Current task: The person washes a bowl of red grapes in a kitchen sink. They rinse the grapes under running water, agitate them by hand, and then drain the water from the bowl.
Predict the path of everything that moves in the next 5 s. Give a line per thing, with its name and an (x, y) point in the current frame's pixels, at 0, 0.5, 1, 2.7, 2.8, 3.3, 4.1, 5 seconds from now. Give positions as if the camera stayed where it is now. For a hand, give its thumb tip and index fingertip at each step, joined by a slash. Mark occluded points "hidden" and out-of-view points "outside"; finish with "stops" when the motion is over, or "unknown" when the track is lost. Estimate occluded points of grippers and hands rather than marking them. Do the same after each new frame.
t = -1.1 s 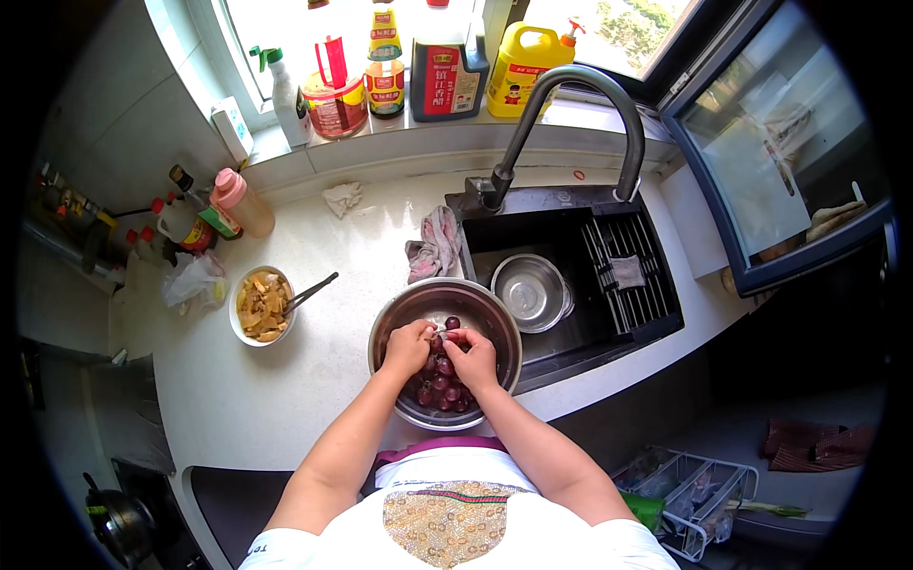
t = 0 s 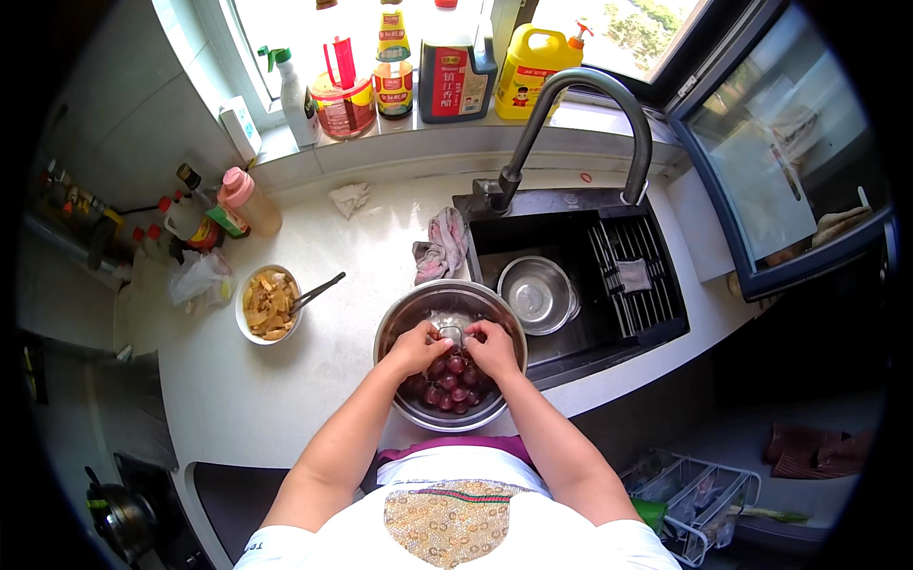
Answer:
left hand: (452, 347)/(436, 340) (451, 340)/(444, 339) (437, 333)/(427, 319) (437, 341)/(438, 324) (439, 344)/(437, 327) (431, 350)/(429, 333) (430, 337)/(416, 308) (448, 365)/(444, 348)
right hand: (466, 342)/(466, 331) (470, 323)/(463, 327) (467, 346)/(469, 338) (463, 352)/(473, 341) (462, 352)/(472, 342) (466, 360)/(471, 345) (465, 343)/(478, 324) (460, 356)/(463, 354)

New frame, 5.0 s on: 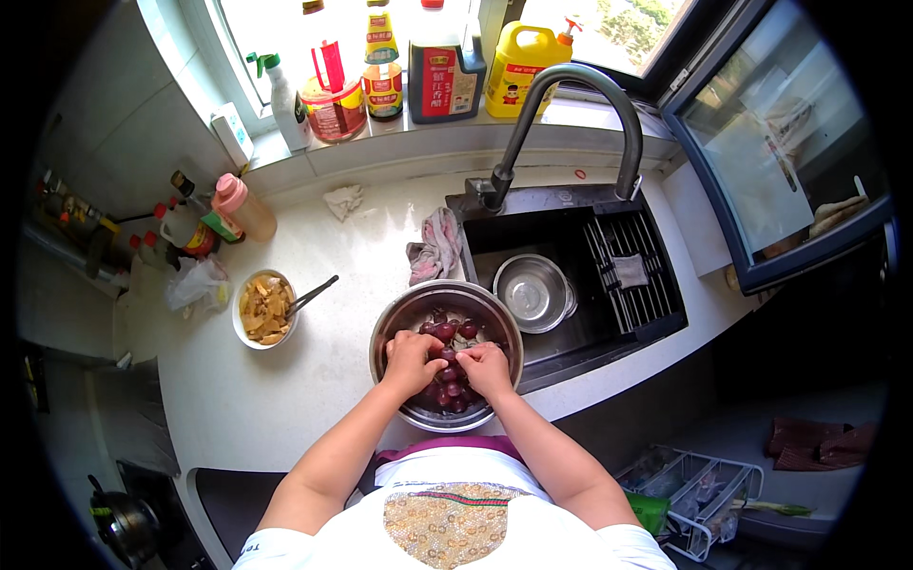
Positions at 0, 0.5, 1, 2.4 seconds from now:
right hand: (457, 356)/(460, 354) (456, 360)/(458, 357) (454, 361)/(456, 358) (434, 388)/(454, 336)

